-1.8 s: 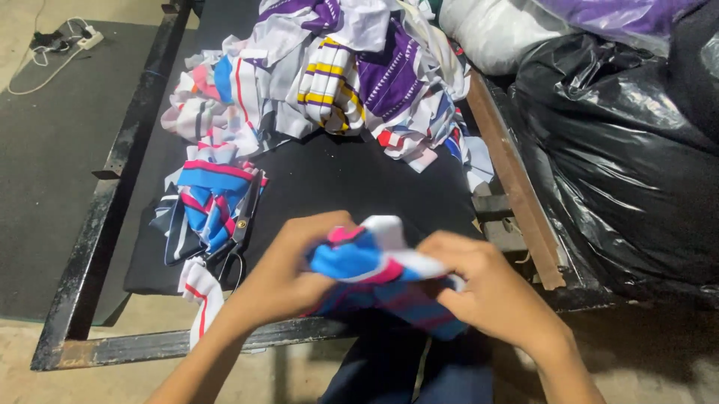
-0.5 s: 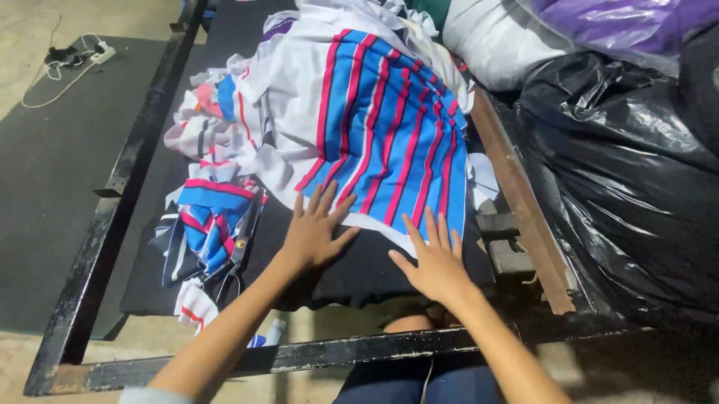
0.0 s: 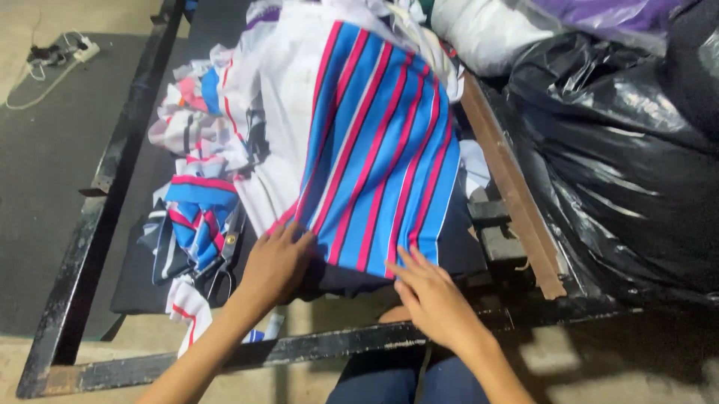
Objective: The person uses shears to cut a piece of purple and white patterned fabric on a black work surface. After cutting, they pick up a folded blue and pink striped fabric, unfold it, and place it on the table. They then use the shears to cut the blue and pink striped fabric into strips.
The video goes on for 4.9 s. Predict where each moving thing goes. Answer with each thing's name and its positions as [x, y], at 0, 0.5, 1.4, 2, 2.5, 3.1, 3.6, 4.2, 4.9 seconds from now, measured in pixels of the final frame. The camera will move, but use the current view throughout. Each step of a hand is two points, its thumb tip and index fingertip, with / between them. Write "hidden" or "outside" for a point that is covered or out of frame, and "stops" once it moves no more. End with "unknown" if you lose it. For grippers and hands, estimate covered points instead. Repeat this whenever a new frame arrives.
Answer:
blue and pink striped fabric panel: [354, 151] [372, 184] [329, 218] [334, 216] [348, 181] [358, 178] [360, 183] [345, 187] [341, 193]
left hand: [312, 249]/[310, 240] [364, 205]/[364, 175] [381, 196]/[395, 167] [365, 130]/[363, 102] [364, 35]/[353, 28] [355, 33]/[348, 28] [401, 28]/[399, 11] [370, 224]/[361, 185] [391, 196]/[375, 155]
right hand: [398, 282]/[385, 262] [470, 282]/[458, 274] [401, 279]/[396, 249] [400, 279]/[392, 249] [398, 281]/[394, 248] [407, 277]/[412, 260] [400, 274]/[402, 248] [398, 280]/[403, 253] [404, 274]/[416, 250]

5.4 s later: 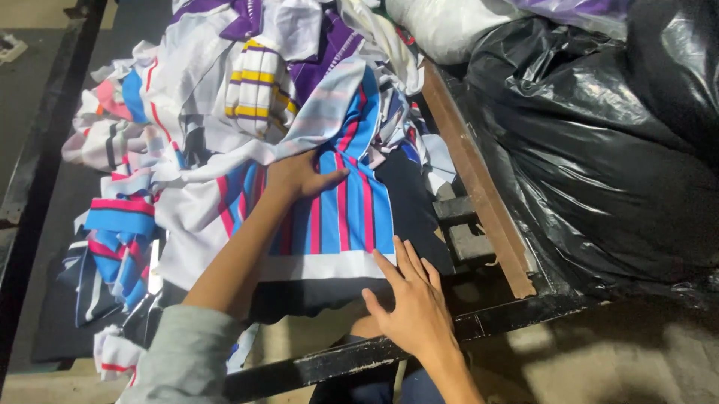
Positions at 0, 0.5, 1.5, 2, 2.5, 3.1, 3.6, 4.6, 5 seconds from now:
blue and pink striped fabric panel: [306, 202] [287, 212] [298, 364] outside outside [364, 302] [329, 224] [339, 200] [336, 202]
left hand: [347, 170]/[324, 140] [305, 256]/[293, 230] outside outside outside [139, 276]/[177, 225] [300, 198]/[283, 169] [311, 133]/[276, 146] [303, 193]/[288, 168]
right hand: [367, 292]/[371, 251] [370, 296]/[378, 258] [398, 376]/[380, 359] outside [465, 361]/[431, 356] [586, 173]/[560, 158] [350, 183]/[360, 147] [330, 160]/[339, 134] [335, 235]/[339, 192]

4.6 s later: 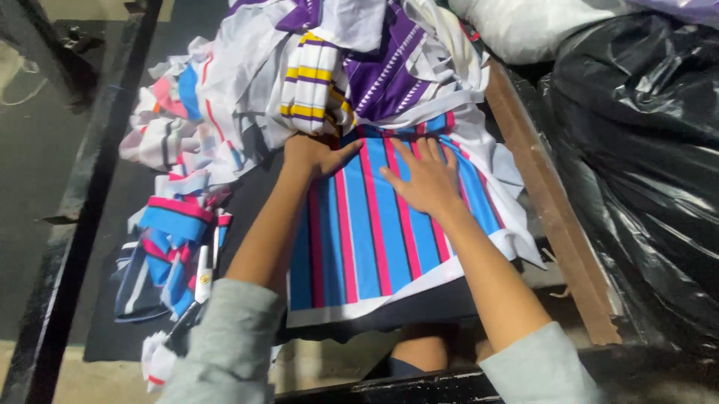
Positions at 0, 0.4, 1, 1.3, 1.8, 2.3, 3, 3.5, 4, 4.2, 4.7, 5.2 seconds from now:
blue and pink striped fabric panel: [393, 219] [394, 217] [404, 225] [400, 215] [401, 204] stops
black shears with white cloth on the handle: [204, 277] [204, 277] [204, 277] [204, 277] [204, 277] [204, 277] [208, 299] [306, 316] [363, 322] [364, 298] [324, 305] [373, 379]
left hand: [367, 143]/[327, 153] [355, 208]/[340, 179] [363, 245]/[343, 195] [365, 246]/[342, 197] [364, 230]/[344, 182] [330, 226]/[315, 204] [217, 345]/[186, 317] [302, 353]/[327, 323] [360, 355]/[398, 307] [356, 349]/[399, 315] [371, 357]/[344, 368] outside
right hand: [385, 173]/[395, 144] [388, 260]/[396, 211] [452, 352]/[468, 309] [425, 277]/[452, 231] [425, 256]/[451, 214] [441, 243]/[462, 218] [460, 243]/[465, 253] [407, 356]/[390, 357] [411, 398]/[389, 379] [405, 393]/[407, 372] outside outside

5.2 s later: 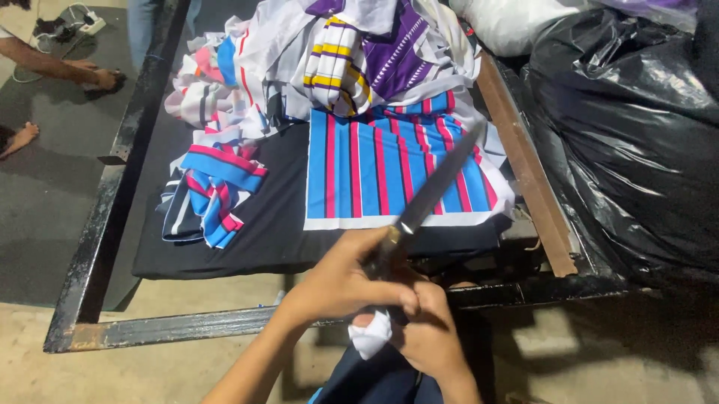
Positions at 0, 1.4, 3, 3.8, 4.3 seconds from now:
black shears with white cloth on the handle: [393, 236] [430, 163] [369, 307] [355, 296] [351, 290]
left hand: [418, 298]/[386, 269] [326, 213]/[325, 170] [329, 231]/[324, 163] stops
right hand: [354, 321]/[370, 292] [444, 217]/[415, 206] [383, 362]/[401, 370] [357, 349]/[370, 376] [353, 342]/[359, 372]

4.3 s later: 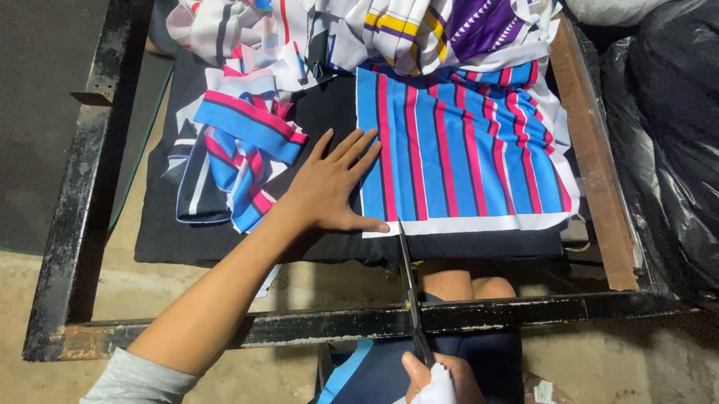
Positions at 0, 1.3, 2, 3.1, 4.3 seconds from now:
black shears with white cloth on the handle: [411, 303] [407, 298] [404, 288] [402, 278] [401, 278]
right hand: [405, 356]/[417, 395] [403, 354]/[418, 392] [396, 335]/[407, 383] [390, 321]/[413, 377] [388, 322]/[411, 388]

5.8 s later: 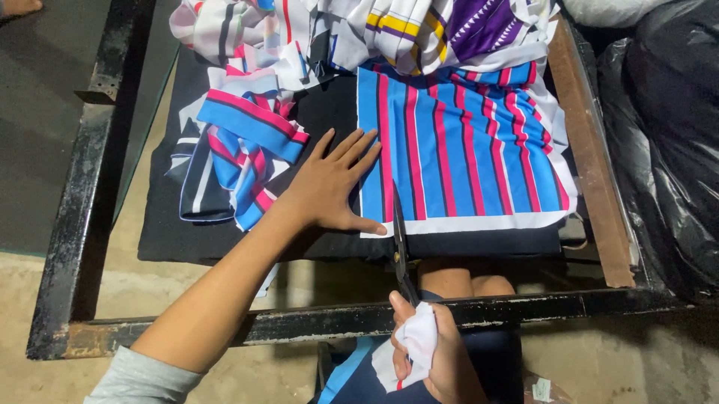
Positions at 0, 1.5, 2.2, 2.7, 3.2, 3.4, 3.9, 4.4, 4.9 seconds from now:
black shears with white cloth on the handle: [400, 256] [401, 252] [403, 253] [401, 242] [403, 245] [400, 233] [401, 242] [398, 231] [396, 239]
left hand: [382, 234]/[383, 143] [385, 213]/[376, 138] stops
right hand: [391, 296]/[406, 339] [411, 297]/[406, 330] [393, 297]/[410, 334] [395, 282]/[403, 321] [409, 288]/[407, 321] [394, 270]/[404, 306] [399, 287]/[397, 299] [384, 256]/[394, 294] [392, 277]/[388, 302]

